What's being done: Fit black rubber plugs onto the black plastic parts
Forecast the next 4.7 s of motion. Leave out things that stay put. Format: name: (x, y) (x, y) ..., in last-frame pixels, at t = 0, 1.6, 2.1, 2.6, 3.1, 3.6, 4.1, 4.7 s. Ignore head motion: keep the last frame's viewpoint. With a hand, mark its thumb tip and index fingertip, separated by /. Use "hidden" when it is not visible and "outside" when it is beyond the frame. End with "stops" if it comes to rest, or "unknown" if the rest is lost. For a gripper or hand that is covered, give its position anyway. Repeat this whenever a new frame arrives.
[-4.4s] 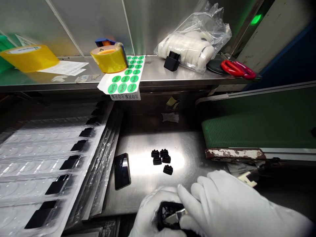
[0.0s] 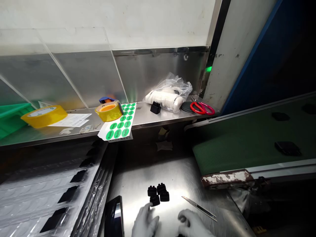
craft knife with pale handle: (200, 209) hidden outside outside outside (201, 221) (199, 214) (197, 207)
black plastic connector part: (155, 200) outside outside outside (163, 236) (168, 236) outside outside
right hand: (185, 227)/(180, 219) outside outside/(177, 228) outside/(178, 230) outside (189, 230)/outside (188, 226)/(184, 236) (190, 231)/(191, 231)

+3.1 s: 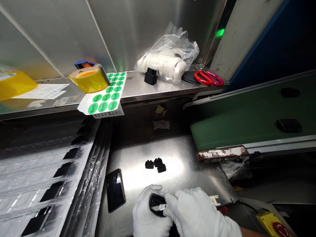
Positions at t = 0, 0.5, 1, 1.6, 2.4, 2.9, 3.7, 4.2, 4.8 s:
craft knife with pale handle: (187, 204) (195, 192) (194, 187) (192, 180) (184, 186) (189, 187) (179, 205) (184, 200) (196, 188)
black plastic connector part: (157, 205) (162, 204) (166, 208) (169, 207) (151, 194) (161, 198) stops
black plastic connector part: (149, 165) (149, 165) (149, 165) (149, 165) (149, 165) (149, 165) (164, 193) (164, 213) (169, 208)
left hand: (164, 206)/(163, 197) (165, 201)/(162, 206) (170, 207)/(168, 211) (170, 207)/(169, 207) (152, 179)/(155, 196) (148, 173)/(145, 165) (176, 208)/(162, 189) (171, 230)/(170, 195) (175, 210)/(174, 209)
right hand: (171, 206)/(168, 203) (183, 199)/(184, 208) (182, 197)/(178, 203) (184, 200)/(185, 200) (184, 186)/(183, 190) (185, 188)/(186, 193) (178, 204)/(166, 198) (175, 207)/(167, 189) (183, 191)/(177, 192)

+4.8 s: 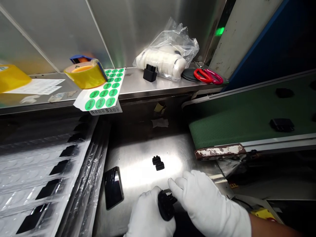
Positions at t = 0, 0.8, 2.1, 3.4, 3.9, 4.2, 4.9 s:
craft knife with pale handle: (193, 186) hidden (188, 199) (187, 175) stops
black plastic connector part: (162, 210) (162, 210) (162, 210) (162, 210) (162, 210) (162, 209) (156, 189)
black plastic connector part: (171, 199) (171, 199) (171, 199) (171, 199) (170, 194) (168, 184) (164, 181)
black plastic connector part: (159, 196) (159, 196) (159, 196) (159, 196) (159, 196) (159, 198) (154, 183)
black plastic connector part: (166, 205) (162, 201) (159, 197) (151, 181) (156, 187) (156, 188) (152, 177)
black plastic connector part: (157, 160) (157, 160) (157, 160) (157, 160) (157, 160) (157, 160) (151, 173)
left hand: (172, 207)/(171, 206) (173, 202)/(168, 197) (162, 199)/(165, 195) unknown
right hand: (180, 188)/(174, 189) (172, 193)/(174, 190) (173, 202)/(168, 197) (181, 206)/(173, 182) (173, 199)/(167, 184) (171, 189)/(164, 169) (163, 195)/(155, 170)

